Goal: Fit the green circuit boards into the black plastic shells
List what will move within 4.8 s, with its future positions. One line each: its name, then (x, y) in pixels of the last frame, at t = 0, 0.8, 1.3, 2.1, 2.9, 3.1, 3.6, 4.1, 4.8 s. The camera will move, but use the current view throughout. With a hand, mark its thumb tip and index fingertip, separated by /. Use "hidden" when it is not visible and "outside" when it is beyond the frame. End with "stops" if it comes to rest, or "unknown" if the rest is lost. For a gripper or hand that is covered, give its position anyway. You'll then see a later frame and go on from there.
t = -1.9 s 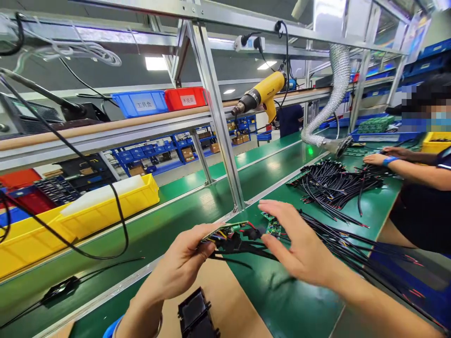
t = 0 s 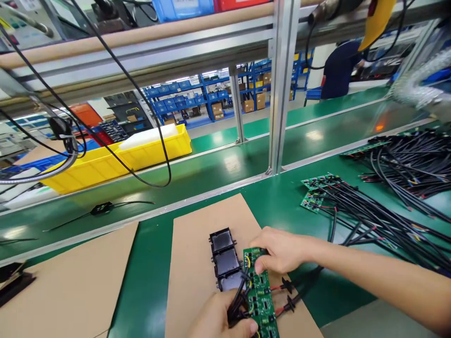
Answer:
green circuit board with black cables: (255, 261) (265, 286) (240, 261) (211, 233) (214, 238) (214, 238) (215, 240) stops
green circuit board with black cables: (259, 284) (263, 317) (245, 285) stops
green circuit board with black cables: (264, 307) (258, 305) (254, 304) hidden hidden hidden hidden hidden hidden
left hand: (263, 322)/(262, 316) (243, 324)/(249, 308) unknown
right hand: (253, 269)/(259, 270) (268, 300)/(267, 294) (245, 262)/(252, 265) (217, 233)/(214, 231) (221, 234)/(217, 235) (222, 235)/(217, 236) (224, 237)/(220, 239) (223, 236)/(218, 238) (222, 237)/(214, 237)

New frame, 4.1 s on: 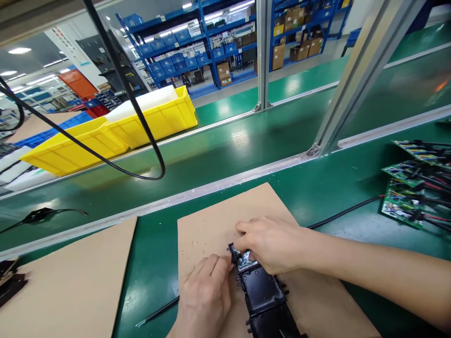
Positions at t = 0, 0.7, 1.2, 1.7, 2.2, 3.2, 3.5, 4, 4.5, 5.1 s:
green circuit board with black cables: (245, 258) (250, 257) (250, 265) (245, 260) (228, 263) (222, 264) (238, 259) (250, 262) (200, 161) (158, 184)
black plastic shell: (245, 258) (247, 258) (249, 261) (248, 255) (239, 258) (232, 260) (241, 256) (249, 260) (200, 161) (158, 184)
left hand: (223, 265)/(232, 262) (222, 270)/(230, 261) (216, 267)/(229, 261) (235, 281)/(259, 258) (223, 286)/(253, 263) (227, 290)/(252, 263) (234, 286)/(255, 255) (241, 279)/(255, 247) (186, 175)/(197, 157) outside/(279, 291)
right hand: (256, 254)/(248, 257) (253, 253)/(241, 254) (236, 260)/(235, 238) (255, 269)/(247, 242) (266, 241)/(264, 249) (261, 243)/(265, 252) (264, 246)/(265, 251) (263, 244)/(265, 250) (264, 145)/(256, 142) outside

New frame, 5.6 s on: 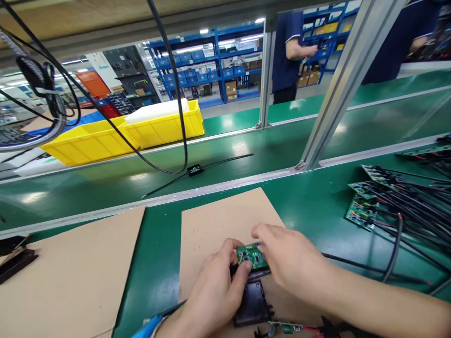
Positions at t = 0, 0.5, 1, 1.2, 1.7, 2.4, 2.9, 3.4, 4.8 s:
green circuit board with black cables: (252, 256) (233, 253) (249, 265) (251, 264) (246, 267) (248, 267) (247, 264) (250, 265) (256, 256)
black plastic shell: (255, 272) (255, 272) (250, 269) (254, 268) (250, 269) (249, 269) (248, 266) (251, 266) (258, 259)
left hand: (245, 264)/(245, 253) (232, 259)/(234, 246) (243, 279)/(248, 253) (243, 278)/(248, 253) (239, 279)/(246, 255) (227, 269)/(237, 271) (226, 271)/(233, 269) (231, 266)/(236, 266) (241, 282)/(263, 270)
right hand: (262, 252)/(254, 248) (251, 254)/(235, 245) (257, 265)/(258, 265) (257, 255)/(258, 262) (252, 258)/(253, 263) (251, 257)/(250, 260) (247, 268)/(241, 252) (244, 263)/(242, 252) (288, 255)/(281, 262)

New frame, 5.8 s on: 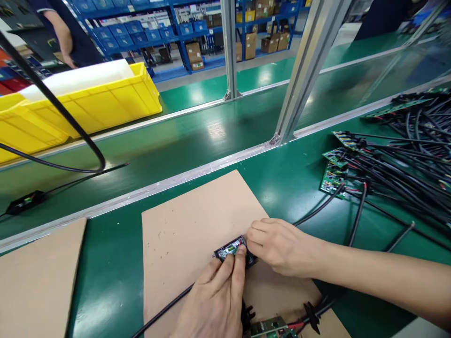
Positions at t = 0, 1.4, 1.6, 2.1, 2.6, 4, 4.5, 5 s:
green circuit board with black cables: (233, 251) (18, 228) stops
green circuit board with black cables: (269, 328) (269, 328) (259, 336) (232, 308) (220, 302) (220, 296) stops
black plastic shell: (235, 253) (18, 228) stops
black plastic shell: (246, 319) (246, 319) (226, 334) (229, 312) (214, 322) (219, 305) (223, 312) (226, 306)
left hand: (229, 289)/(249, 247) (184, 257)/(185, 232) outside/(233, 291) (229, 307)/(223, 317) (224, 326)/(213, 281) (231, 317)/(221, 279) (211, 312)/(202, 335) (195, 310)/(208, 310)
right hand: (254, 248)/(254, 253) (250, 229)/(252, 228) outside/(269, 337) (252, 288)/(243, 285) (233, 299)/(228, 291) (227, 292)/(232, 286) (227, 290)/(228, 294) (224, 294)/(225, 294)

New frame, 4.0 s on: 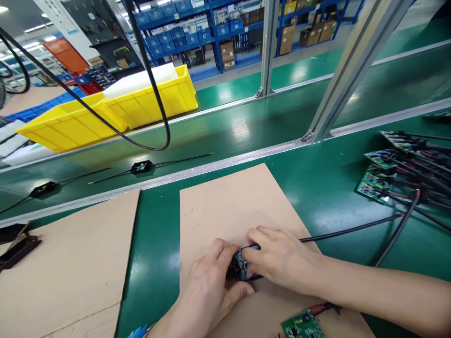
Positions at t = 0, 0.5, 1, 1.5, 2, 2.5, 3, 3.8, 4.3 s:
green circuit board with black cables: (242, 265) (245, 266) (246, 266) (246, 266) (245, 263) (244, 264) (256, 259) (252, 257) (250, 249)
black plastic shell: (245, 266) (249, 271) (252, 266) (252, 265) (248, 268) (248, 270) (257, 262) (253, 259) (252, 250)
left hand: (251, 282)/(244, 252) (235, 272)/(227, 287) (222, 268)/(233, 271) (224, 266)/(235, 269) (219, 281)/(232, 263) (218, 276)/(232, 262) (240, 282)/(263, 266) (239, 291)/(262, 269) (246, 282)/(262, 255)
right hand: (249, 264)/(253, 260) (249, 262)/(249, 266) (246, 264)/(246, 265) (244, 261)/(244, 262) (241, 267)/(243, 251) (239, 265)/(237, 249) (283, 244)/(276, 243) (268, 251)/(276, 257) (276, 250)/(272, 251)

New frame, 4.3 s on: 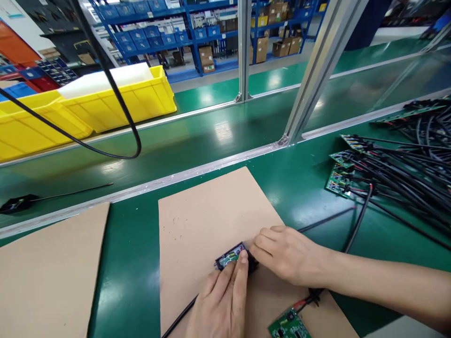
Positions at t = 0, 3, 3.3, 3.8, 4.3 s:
green circuit board with black cables: (234, 258) (116, 174) stops
green circuit board with black cables: (290, 327) hidden (278, 326) (248, 289) (251, 276)
black plastic shell: (235, 260) (116, 174) stops
black plastic shell: hidden (205, 264) (259, 282) (255, 279) (253, 281)
black plastic shell: hidden (193, 231) (242, 243) (238, 244) (238, 244)
left hand: (232, 293)/(247, 262) (191, 256)/(198, 252) (254, 272)/(257, 260) (255, 301)/(256, 303) (244, 299)/(241, 261)

